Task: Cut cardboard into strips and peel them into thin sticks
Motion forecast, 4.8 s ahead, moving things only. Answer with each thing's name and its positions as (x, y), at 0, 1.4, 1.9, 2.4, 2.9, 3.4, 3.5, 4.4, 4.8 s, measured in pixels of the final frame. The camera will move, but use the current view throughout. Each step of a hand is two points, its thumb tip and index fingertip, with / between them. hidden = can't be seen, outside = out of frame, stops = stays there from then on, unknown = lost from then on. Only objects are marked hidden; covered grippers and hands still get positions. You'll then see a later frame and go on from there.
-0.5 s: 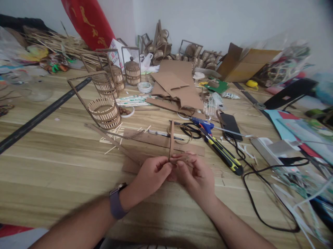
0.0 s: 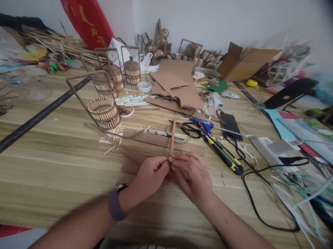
left hand: (172, 163)/(172, 174) (171, 161)/(174, 171) (171, 162)/(174, 170) (172, 163)/(176, 171) (174, 162)/(176, 170) (174, 161)/(176, 171) (174, 162)/(175, 171) (175, 167)/(170, 171) (167, 166)/(170, 165)
right hand: (175, 167)/(170, 168) (177, 163)/(175, 163) (178, 164)/(175, 163) (177, 165)/(174, 163) (178, 164)/(174, 163) (177, 163)/(174, 163) (177, 164)/(174, 164) (180, 160)/(178, 160) (178, 162)/(179, 162)

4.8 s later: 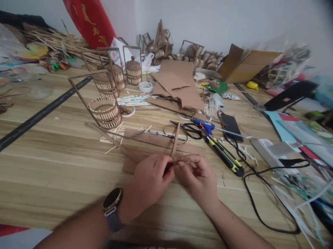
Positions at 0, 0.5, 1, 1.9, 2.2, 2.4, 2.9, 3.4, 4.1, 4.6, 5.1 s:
left hand: (169, 166)/(171, 166) (167, 167)/(169, 168) (165, 163)/(167, 165) (164, 165)/(166, 171) (162, 164)/(166, 170) (160, 161)/(163, 167) (160, 156)/(164, 156) (175, 165)/(175, 170) (173, 167)/(174, 173) (180, 166)/(177, 174) (178, 167)/(178, 175)

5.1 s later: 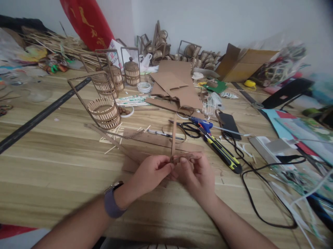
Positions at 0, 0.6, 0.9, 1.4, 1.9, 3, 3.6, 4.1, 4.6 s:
right hand: (181, 158)/(182, 159) (173, 162)/(170, 163) (177, 160)/(177, 166) (176, 161)/(177, 170) (180, 160)/(181, 165) (177, 164)/(170, 162) (183, 158)/(184, 161) (177, 162)/(173, 162) (179, 163)/(178, 166)

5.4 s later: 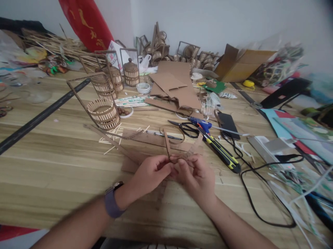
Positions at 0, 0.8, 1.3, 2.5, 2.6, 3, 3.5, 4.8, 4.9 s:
left hand: (175, 164)/(176, 171) (168, 166)/(169, 175) (175, 162)/(175, 170) (173, 161)/(173, 173) (173, 162)/(173, 174) (170, 164)/(170, 176) (172, 164)/(173, 173) (171, 163)/(172, 170) (170, 163)/(171, 170)
right hand: (179, 160)/(181, 165) (178, 159)/(180, 165) (179, 160)/(181, 164) (175, 161)/(175, 166) (175, 161)/(175, 166) (179, 156)/(181, 162) (176, 163)/(175, 165) (175, 162)/(172, 160) (175, 163)/(171, 162)

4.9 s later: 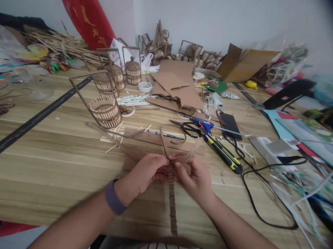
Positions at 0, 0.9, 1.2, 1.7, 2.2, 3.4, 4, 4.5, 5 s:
left hand: (172, 163)/(173, 170) (169, 167)/(165, 177) (178, 162)/(176, 171) (175, 161)/(175, 171) (170, 164)/(173, 174) (173, 164)/(174, 174) (172, 168)/(175, 177) (174, 160)/(174, 171) (173, 164)/(172, 173)
right hand: (177, 162)/(173, 162) (179, 163)/(180, 170) (179, 163)/(176, 165) (176, 163)/(172, 163) (176, 163)/(173, 165) (176, 164)/(171, 164) (179, 160)/(177, 164) (177, 164)/(172, 163) (176, 162)/(174, 167)

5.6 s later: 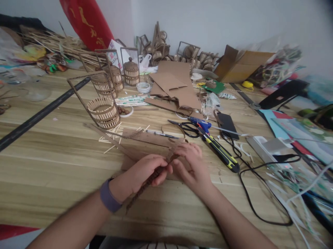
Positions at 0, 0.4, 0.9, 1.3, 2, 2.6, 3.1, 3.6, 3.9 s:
left hand: (168, 164)/(171, 175) (165, 158)/(166, 160) (160, 159)/(164, 161) (158, 160)/(163, 162) (157, 161)/(161, 164) (161, 162)/(161, 165) (169, 157)/(171, 171) (168, 160)/(166, 170) (167, 162)/(166, 169)
right hand: (174, 160)/(171, 156) (174, 158)/(168, 156) (171, 159)/(168, 159) (172, 160)/(167, 160) (172, 161)/(166, 161) (173, 161)/(166, 159) (175, 159)/(169, 160) (174, 163)/(171, 160) (177, 160)/(174, 160)

